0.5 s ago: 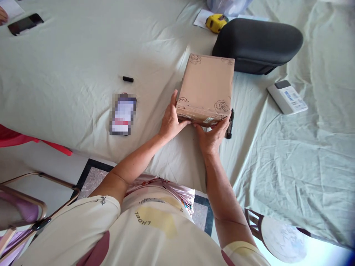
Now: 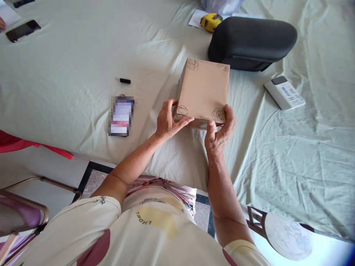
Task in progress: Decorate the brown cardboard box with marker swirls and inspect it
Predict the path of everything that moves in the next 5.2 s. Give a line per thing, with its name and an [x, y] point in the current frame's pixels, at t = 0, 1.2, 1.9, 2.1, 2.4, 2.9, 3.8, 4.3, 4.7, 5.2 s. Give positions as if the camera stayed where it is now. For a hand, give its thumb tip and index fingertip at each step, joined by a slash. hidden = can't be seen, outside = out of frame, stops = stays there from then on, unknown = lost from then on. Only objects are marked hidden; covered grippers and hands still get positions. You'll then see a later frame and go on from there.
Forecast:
brown cardboard box: [204, 92] [198, 83] [205, 86] [208, 91] [206, 91] [206, 90] [205, 90] [210, 93] [211, 96] [210, 89]
left hand: [194, 118]/[179, 101] [190, 119]/[189, 100] [180, 113]/[186, 104] [178, 111]/[184, 103] [173, 107]/[179, 97] [169, 101]/[173, 95] [175, 105]/[168, 86] [177, 108]/[161, 86] [190, 117]/[162, 93] [177, 110]/[159, 86]
right hand: [208, 121]/[226, 104] [188, 127]/[188, 111] [206, 118]/[216, 101] [220, 117]/[237, 101] [221, 119]/[241, 101] [213, 122]/[226, 108] [215, 122]/[229, 108] [215, 122]/[245, 105] [202, 122]/[246, 108] [223, 124]/[244, 111]

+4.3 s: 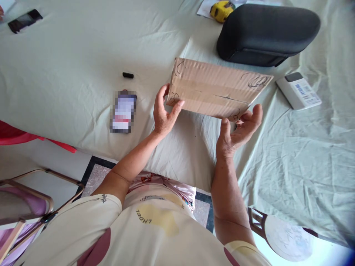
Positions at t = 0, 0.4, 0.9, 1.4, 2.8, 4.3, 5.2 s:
brown cardboard box: [216, 89] [218, 93] [217, 85] [217, 86] [202, 77] [211, 74] [208, 82]
left hand: [180, 105]/[164, 81] [194, 115]/[165, 88] [181, 107]/[162, 81] [173, 102]/[168, 84] [197, 119]/[178, 87] [190, 114]/[188, 91] [173, 99]/[169, 94]
right hand: [220, 121]/[255, 103] [206, 120]/[255, 106] [228, 122]/[253, 110] [239, 119]/[240, 116] [193, 130]/[193, 129] unknown

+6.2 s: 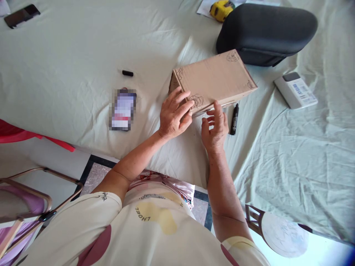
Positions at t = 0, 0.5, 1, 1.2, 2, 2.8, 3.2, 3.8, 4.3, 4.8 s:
brown cardboard box: [212, 82] [208, 86] [208, 84] [207, 82] [214, 89] [218, 85] [213, 85] [204, 89] [211, 89] [210, 90]
left hand: [193, 112]/[194, 102] [176, 101]/[178, 95] [178, 99]/[173, 84] [180, 104]/[170, 94] [193, 112]/[170, 89] [186, 106]/[172, 86] [172, 99]/[172, 88] [181, 104]/[173, 82] [198, 116]/[181, 102] [178, 101]/[179, 90]
right hand: [203, 119]/[210, 101] [219, 117]/[243, 99] [214, 119]/[225, 104] [212, 120]/[218, 110] [205, 117]/[229, 113] [220, 116]/[231, 112] [226, 117]/[227, 115] [213, 117]/[236, 102] [207, 118]/[225, 117] [231, 119]/[228, 116]

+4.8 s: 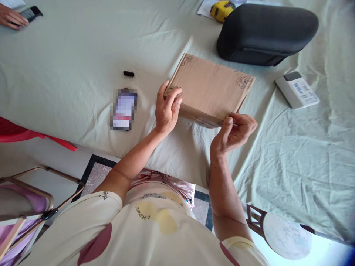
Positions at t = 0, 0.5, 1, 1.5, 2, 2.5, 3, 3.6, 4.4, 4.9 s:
brown cardboard box: [211, 89] [204, 81] [206, 81] [204, 78] [213, 74] [210, 78] [210, 77] [209, 76] [203, 79] [203, 81]
left hand: [178, 101]/[180, 90] [195, 113]/[198, 98] [194, 115]/[197, 99] [184, 110]/[189, 92] [181, 106]/[185, 95] [187, 108]/[186, 94] [178, 100]/[181, 95] [178, 98]/[170, 87] [179, 98]/[174, 95] [175, 94]/[173, 98]
right hand: [231, 118]/[229, 116] [195, 124]/[193, 112] [215, 118]/[226, 102] [213, 117]/[222, 105] [232, 119]/[246, 104] [210, 119]/[216, 105] [201, 121]/[203, 110] [222, 116]/[220, 108] [206, 118]/[210, 113] [203, 121]/[207, 113]

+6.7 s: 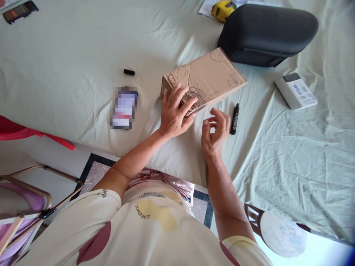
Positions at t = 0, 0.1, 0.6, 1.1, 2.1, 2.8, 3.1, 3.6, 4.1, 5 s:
brown cardboard box: [204, 81] [204, 81] [206, 83] [207, 84] [210, 81] [216, 87] [215, 84] [215, 83] [209, 86] [211, 86]
left hand: [200, 115]/[196, 99] [198, 113]/[196, 100] [192, 106]/[192, 101] [182, 98]/[182, 86] [184, 102]/[173, 89] [195, 112]/[173, 86] [190, 108]/[173, 85] [181, 102]/[174, 84] [180, 99]/[172, 78] [176, 97]/[183, 90]
right hand: [201, 121]/[203, 110] [192, 126]/[199, 109] [204, 116]/[215, 98] [220, 115]/[239, 98] [211, 118]/[230, 105] [209, 116]/[251, 103] [218, 118]/[251, 101] [224, 119]/[245, 104] [218, 120]/[229, 108] [227, 123]/[225, 116]

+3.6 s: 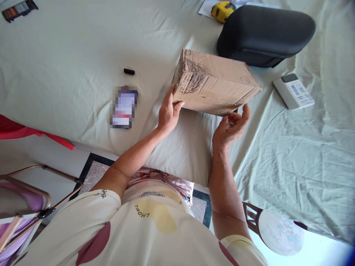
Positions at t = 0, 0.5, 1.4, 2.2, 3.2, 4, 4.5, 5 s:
black marker pen: [236, 112] [234, 114] [230, 119] hidden [224, 123] [237, 122] [240, 130] [240, 130]
smartphone with lit timer screen: [124, 107] [124, 107] [124, 107] [124, 107] [124, 107] [124, 107] [125, 104] [138, 107]
left hand: [180, 101]/[174, 84] [180, 99]/[172, 78] [176, 96]/[183, 90] [182, 103]/[186, 88] [181, 105]/[187, 89] [155, 102]/[149, 90] [130, 116]/[113, 107] [146, 122]/[127, 112]
right hand: [224, 119]/[243, 104] [217, 120]/[228, 108] [227, 123]/[224, 116] unknown

